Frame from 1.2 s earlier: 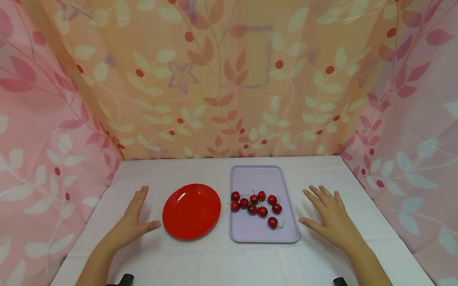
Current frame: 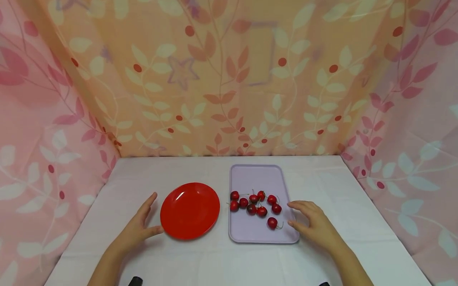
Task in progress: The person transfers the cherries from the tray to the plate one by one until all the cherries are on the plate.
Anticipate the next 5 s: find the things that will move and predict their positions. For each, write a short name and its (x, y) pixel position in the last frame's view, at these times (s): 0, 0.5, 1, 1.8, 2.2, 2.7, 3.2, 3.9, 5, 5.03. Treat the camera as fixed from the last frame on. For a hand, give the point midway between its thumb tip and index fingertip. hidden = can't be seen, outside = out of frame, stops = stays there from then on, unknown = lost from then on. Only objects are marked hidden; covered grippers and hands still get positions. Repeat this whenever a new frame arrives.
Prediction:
dark red cherry: (272, 223) (272, 223) (272, 223) (274, 217) (279, 214) (274, 220) (260, 211) (226, 200) (187, 192) (185, 192)
left hand: (159, 212) (162, 217) (164, 219) stops
right hand: (288, 215) (284, 220) (279, 226) (280, 230) (281, 226) (274, 218) (256, 207) (225, 196) (180, 189) (179, 189)

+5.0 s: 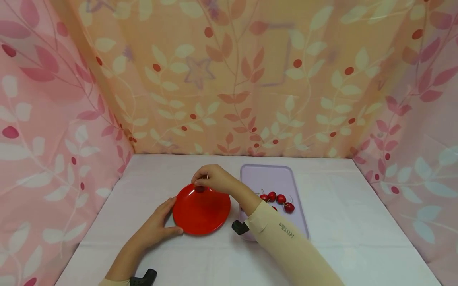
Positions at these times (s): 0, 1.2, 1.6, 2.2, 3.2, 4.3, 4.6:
dark red cherry: (200, 188) (195, 193) (197, 212) stops
right hand: (192, 185) (189, 188) (195, 186) (210, 190) (258, 202) (287, 200) (286, 204)

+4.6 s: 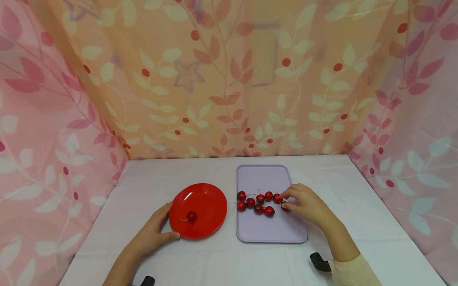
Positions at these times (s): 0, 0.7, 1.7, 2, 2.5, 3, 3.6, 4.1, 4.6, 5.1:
bright red cherry: (278, 199) (278, 199) (276, 198) (275, 199) (272, 203) (265, 205) (251, 204) (232, 202) (218, 202) (201, 199)
right hand: (281, 203) (282, 207) (283, 202) (284, 199) (280, 199) (273, 200) (256, 199) (238, 196) (221, 193) (203, 191)

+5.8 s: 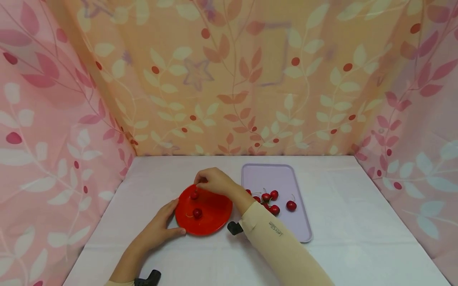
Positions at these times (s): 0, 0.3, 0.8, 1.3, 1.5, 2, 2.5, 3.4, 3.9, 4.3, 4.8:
right hand: (195, 186) (193, 190) (196, 191) (204, 191) (207, 193) (222, 194) (248, 198) (285, 199) (295, 193) stops

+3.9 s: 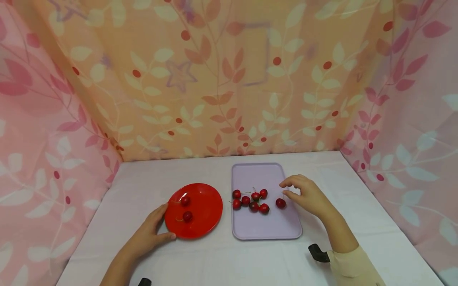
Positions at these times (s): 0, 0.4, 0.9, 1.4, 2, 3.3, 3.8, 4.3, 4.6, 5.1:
dark red cherry: (281, 203) (281, 203) (281, 203) (281, 203) (275, 204) (275, 198) (278, 198) (275, 196) (268, 195) (248, 193)
right hand: (282, 191) (283, 192) (280, 193) (282, 194) (283, 200) (282, 200) (281, 196) (277, 193) (270, 192) (250, 190)

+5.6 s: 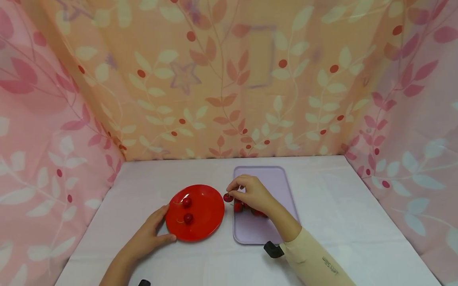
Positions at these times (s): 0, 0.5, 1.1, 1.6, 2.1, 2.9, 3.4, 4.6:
dark red cherry: (228, 197) (206, 194) (193, 192) (192, 194) (196, 202) stops
right hand: (228, 193) (204, 189) (190, 188) (188, 188) (192, 183) (220, 187) (243, 192) (263, 203)

